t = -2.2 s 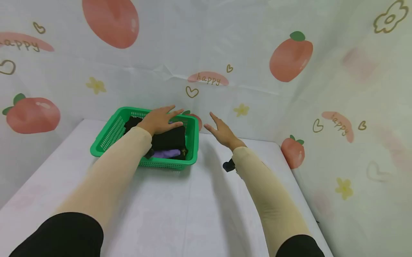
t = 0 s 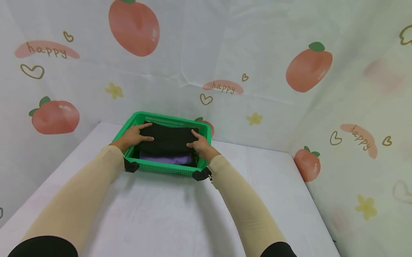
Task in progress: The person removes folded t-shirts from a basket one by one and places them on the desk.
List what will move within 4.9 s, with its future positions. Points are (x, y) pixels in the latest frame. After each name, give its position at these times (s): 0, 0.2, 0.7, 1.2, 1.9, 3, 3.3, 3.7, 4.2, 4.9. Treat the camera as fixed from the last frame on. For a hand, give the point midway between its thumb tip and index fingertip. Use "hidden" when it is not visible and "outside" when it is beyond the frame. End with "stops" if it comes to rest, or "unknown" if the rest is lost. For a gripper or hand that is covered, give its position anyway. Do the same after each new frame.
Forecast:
small folded black t-shirt: (167, 139) (168, 138) (179, 134) (195, 134) (213, 136) (242, 144) (247, 150) (246, 156) (244, 161) (245, 163)
left hand: (150, 131) (151, 130) (161, 125) (175, 125) (193, 125) (221, 134) (226, 138) (225, 146) (223, 153) (227, 146)
right hand: (187, 137) (189, 135) (200, 131) (214, 132) (232, 135) (260, 145) (263, 150) (263, 156) (262, 162) (261, 161)

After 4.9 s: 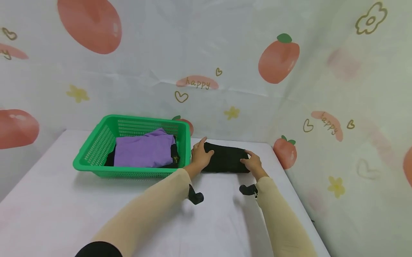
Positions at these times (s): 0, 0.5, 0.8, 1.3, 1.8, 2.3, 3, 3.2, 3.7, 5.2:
folded purple t-shirt: (144, 150) (144, 150) (144, 150) (144, 150) (144, 150) (145, 149) (145, 149) (145, 149) (143, 148) (165, 155)
left hand: (207, 143) (178, 125) (130, 120) (116, 130) (120, 132) (124, 138) (130, 146) (128, 145) (127, 143) (147, 147)
right hand: (241, 155) (210, 137) (179, 137) (162, 138) unknown

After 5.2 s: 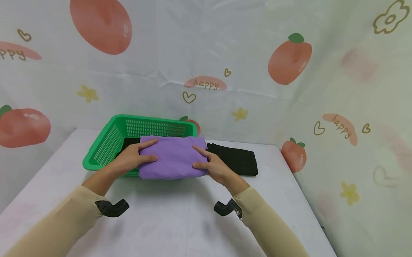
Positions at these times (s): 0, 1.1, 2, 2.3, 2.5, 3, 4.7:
folded purple t-shirt: (173, 157) (195, 173) (235, 188) (248, 192) (255, 194) (272, 193) (275, 195)
left hand: (155, 148) (175, 168) (215, 182) (228, 186) (234, 188) (251, 189) (250, 183)
right hand: (190, 155) (213, 174) (252, 189) (265, 193) (272, 194) (288, 193) (291, 183)

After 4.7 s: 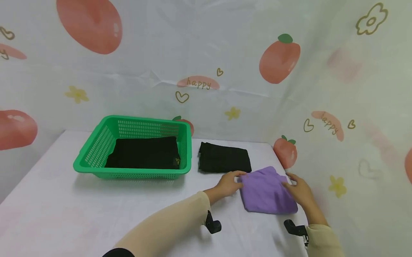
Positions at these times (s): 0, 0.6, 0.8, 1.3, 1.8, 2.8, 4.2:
folded black t-shirt with gold logo: (144, 153) (144, 153) (144, 153) (144, 153) (143, 154) (143, 154) (149, 143)
left hand: (243, 180) (183, 137) (152, 131) (122, 138) (119, 143) (123, 147) (121, 132)
right hand: (282, 179) (204, 138) (178, 139) (163, 142) (161, 143) (161, 151) (172, 135)

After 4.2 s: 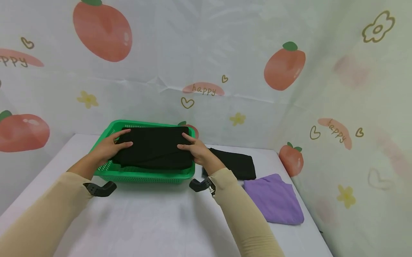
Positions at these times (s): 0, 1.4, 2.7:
folded black t-shirt with gold logo: (154, 147) (214, 187) (223, 203)
left hand: (127, 135) (188, 175) (201, 195)
right hand: (177, 139) (239, 181) (242, 200)

